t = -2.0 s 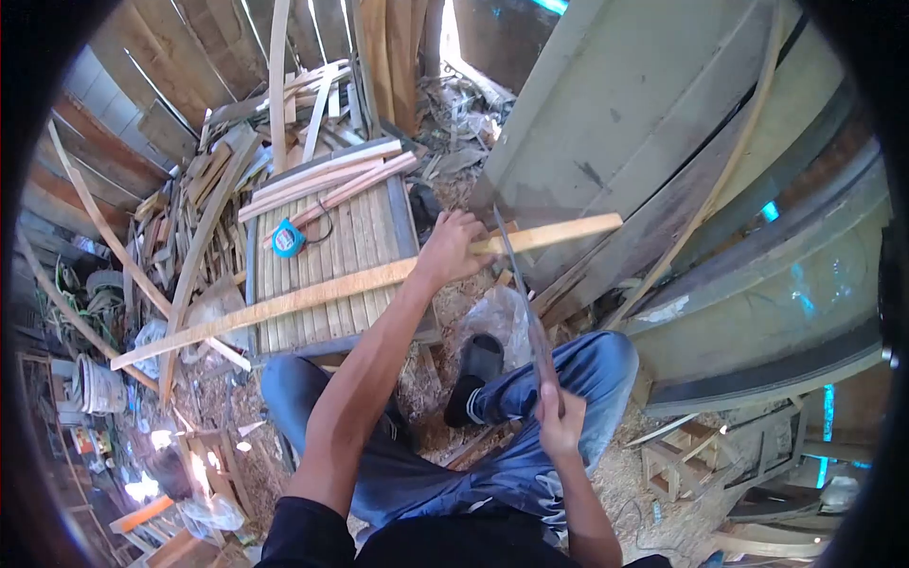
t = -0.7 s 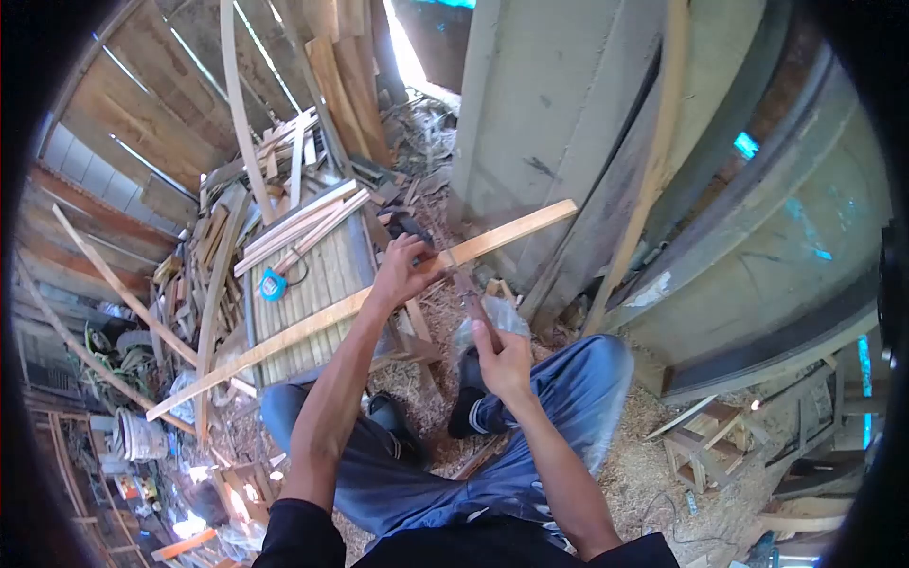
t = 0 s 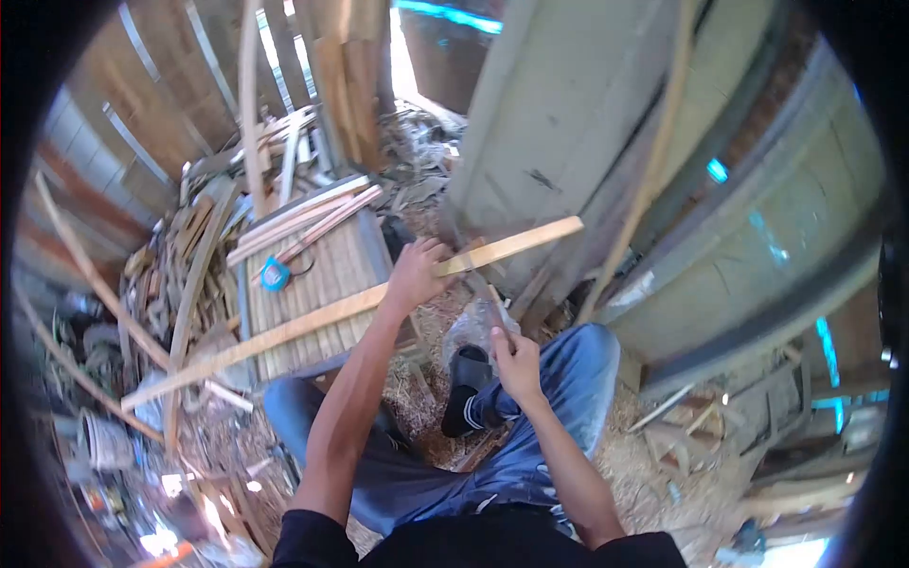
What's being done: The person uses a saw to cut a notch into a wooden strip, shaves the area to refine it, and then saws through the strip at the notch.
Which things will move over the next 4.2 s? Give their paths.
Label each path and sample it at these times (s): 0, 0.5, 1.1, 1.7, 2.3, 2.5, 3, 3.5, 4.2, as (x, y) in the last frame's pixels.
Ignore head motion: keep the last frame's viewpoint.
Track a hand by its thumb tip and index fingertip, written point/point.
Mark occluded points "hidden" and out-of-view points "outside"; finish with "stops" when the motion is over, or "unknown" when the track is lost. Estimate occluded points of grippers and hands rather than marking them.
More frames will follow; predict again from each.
hand saw with wooden handle: (484, 290) (500, 328) (490, 298) (493, 304) (505, 280) (503, 277) (487, 283) (494, 307) (485, 292)
right hand: (500, 326)/(498, 351) (518, 383)/(521, 394) (503, 338)/(509, 359) (516, 358)/(519, 379) (530, 340)/(518, 372) (523, 316)/(521, 350) (502, 318)/(508, 351) (517, 349)/(519, 381) (505, 322)/(504, 353)

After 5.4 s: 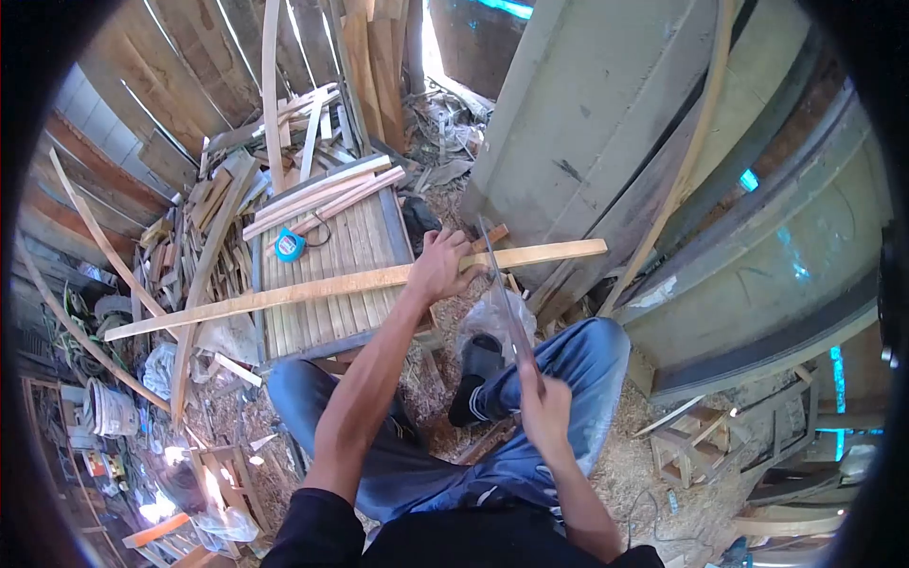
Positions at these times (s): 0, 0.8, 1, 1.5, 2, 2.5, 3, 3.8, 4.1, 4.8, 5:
long pale wooden strip: (364, 280) (366, 287) (359, 285) (362, 279) (361, 281) (356, 292) (365, 300) (360, 297) (370, 295) (354, 297) (357, 296)
hand saw with wooden handle: (508, 312) (503, 287) (504, 288) (498, 295) (490, 270) (503, 279) (500, 308) (488, 276) (492, 269) (532, 276) (515, 282)
left hand: (482, 270)/(468, 254) (474, 262)/(461, 251) (460, 258)/(458, 241) (463, 253)/(453, 242) (462, 254)/(451, 244) (453, 243)/(445, 232) (470, 276)/(459, 253) (467, 277)/(461, 257) (467, 277)/(464, 257) (479, 271)/(466, 251) (474, 278)/(462, 259)
right hand: (519, 358)/(522, 380) (519, 332)/(520, 358) (526, 333)/(528, 365) (508, 330)/(513, 361) (502, 302)/(508, 329) (527, 313)/(533, 350) (515, 361)/(525, 372) (506, 319)/(498, 340) (510, 313)/(499, 332) (555, 324)/(547, 347) (541, 326)/(528, 346)

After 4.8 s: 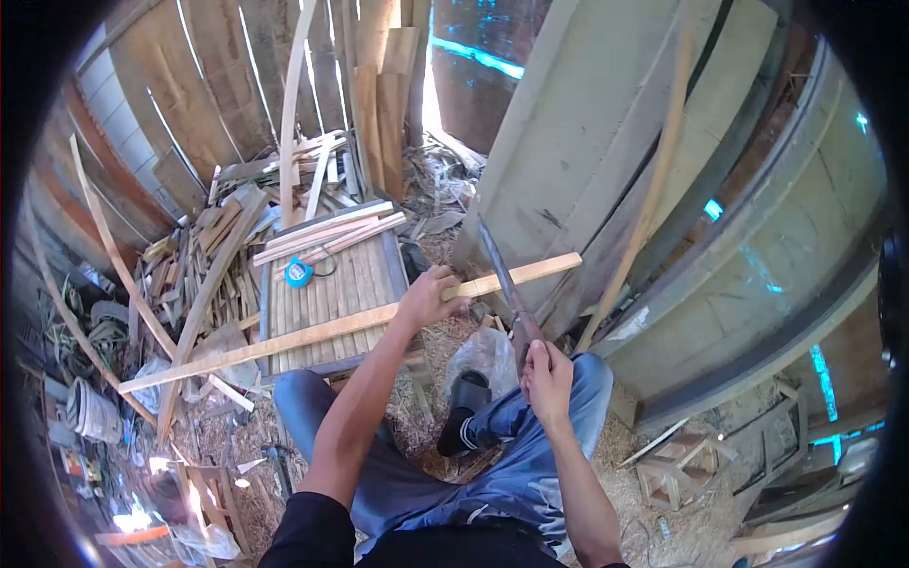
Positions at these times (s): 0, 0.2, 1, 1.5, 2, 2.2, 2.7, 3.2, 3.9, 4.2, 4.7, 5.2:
long pale wooden strip: (358, 321) (361, 320) (364, 317) (348, 327) (335, 340) (332, 351) (353, 345) (346, 348) (360, 340) (356, 341) (346, 346) (339, 344)
hand saw with wooden handle: (514, 301) (500, 308) (491, 309) (486, 323) (475, 346) (473, 345) (488, 363) (462, 323) (485, 366) (485, 344) (467, 312) (459, 324)
left hand: (469, 302)/(458, 286) (464, 308)/(454, 292) (448, 296)/(439, 299) (452, 312)/(442, 296) (453, 313)/(437, 294) (455, 325)/(441, 307) (451, 326)/(438, 309) (440, 320)/(430, 306) (441, 318)/(429, 306) (436, 316)/(425, 304) (438, 315)/(427, 304) (434, 310)/(423, 298)
right hand: (534, 341)/(528, 362) (522, 345)/(511, 364) (508, 341)/(503, 354) (510, 365)/(509, 385) (494, 375)/(497, 397) (504, 387)/(504, 408) (511, 408)/(516, 425) (476, 351)/(476, 361) (503, 396)/(511, 428) (508, 362)/(521, 396) (485, 305)/(506, 347) (475, 369)/(475, 375)

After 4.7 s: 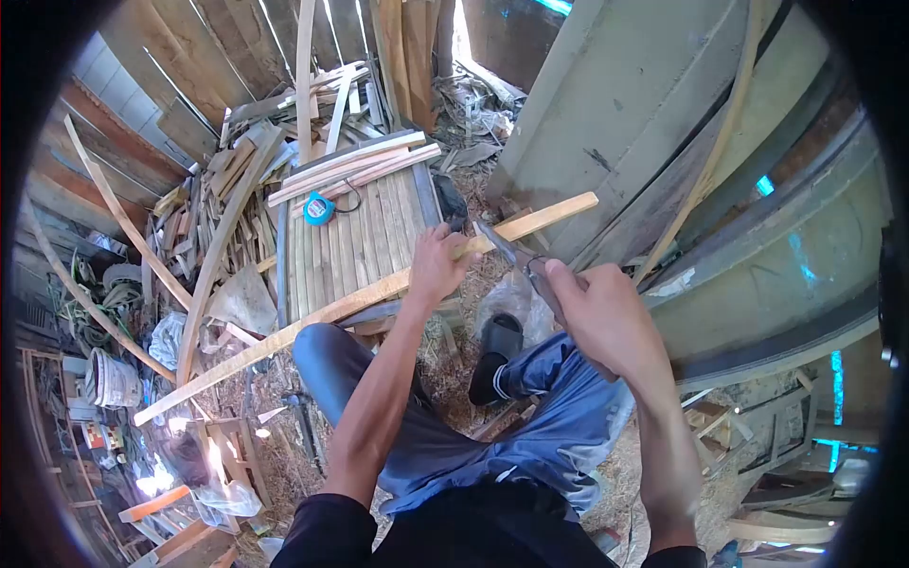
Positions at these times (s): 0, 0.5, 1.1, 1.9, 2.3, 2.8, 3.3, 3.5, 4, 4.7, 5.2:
long pale wooden strip: (375, 293) (367, 291) (375, 283) (381, 286) (374, 284) (367, 285) (365, 274) stops
hand saw with wooden handle: (528, 266) (504, 271) (523, 283) (507, 244) (498, 240) (502, 249) (497, 238) (488, 230) (495, 228) (501, 248) (497, 233)
left hand: (479, 259)/(467, 246) (476, 253)/(463, 239) (480, 255)/(464, 238) (476, 254)/(462, 239) (479, 251)/(466, 236) (472, 253)/(465, 238) (472, 239)/(464, 236) (469, 234)/(460, 234) (470, 237)/(468, 230) (474, 244)/(465, 222) (472, 248)/(462, 233)
right hand: (554, 260)/(569, 309) (521, 323)/(518, 328) (553, 322)/(553, 347) (526, 237)/(551, 286) (517, 258)/(522, 283) (525, 285)/(511, 310) (518, 273)/(506, 300) (502, 276)/(496, 300) (512, 264)/(503, 276) (523, 288)/(527, 303) (519, 242)/(529, 269)

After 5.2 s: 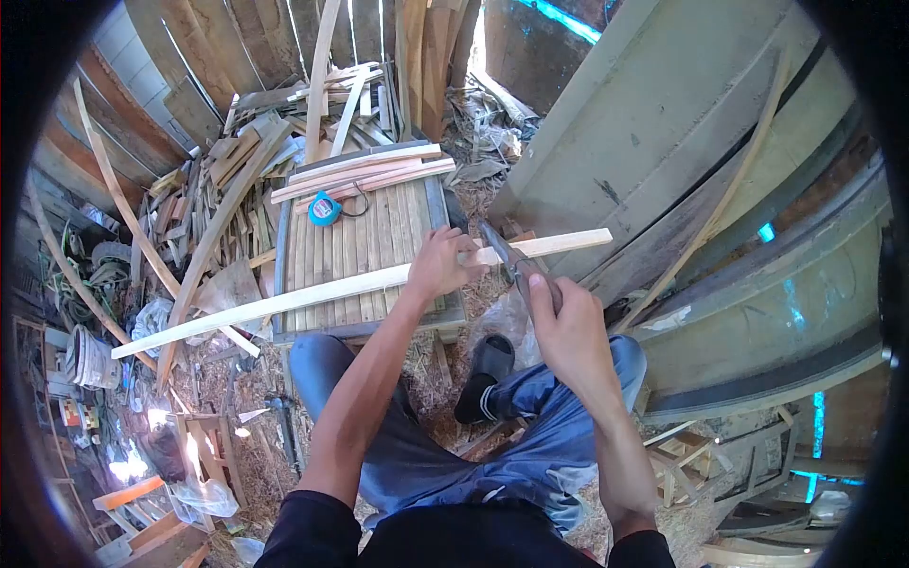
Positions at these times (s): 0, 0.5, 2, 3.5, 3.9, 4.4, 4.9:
hand saw with wooden handle: (518, 266) (502, 257) (547, 312) (506, 257) (494, 274) (540, 298) (536, 318)
right hand: (540, 278)/(545, 304) (518, 292)/(518, 303) (570, 353)/(571, 375) (518, 283)/(521, 301) (488, 335)/(497, 340) (558, 338)/(550, 355) (553, 364)/(552, 383)

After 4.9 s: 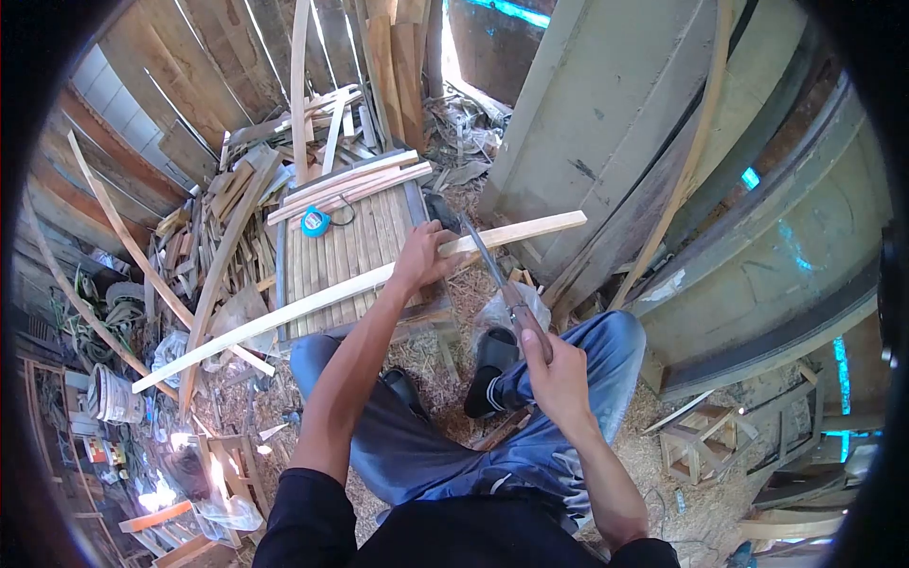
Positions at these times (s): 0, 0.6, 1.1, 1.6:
hand saw with wooden handle: (507, 291) (484, 257) (507, 299) (498, 288)
right hand: (528, 333)/(534, 354) (500, 294)/(500, 315) (529, 342)/(536, 369) (515, 333)/(522, 356)

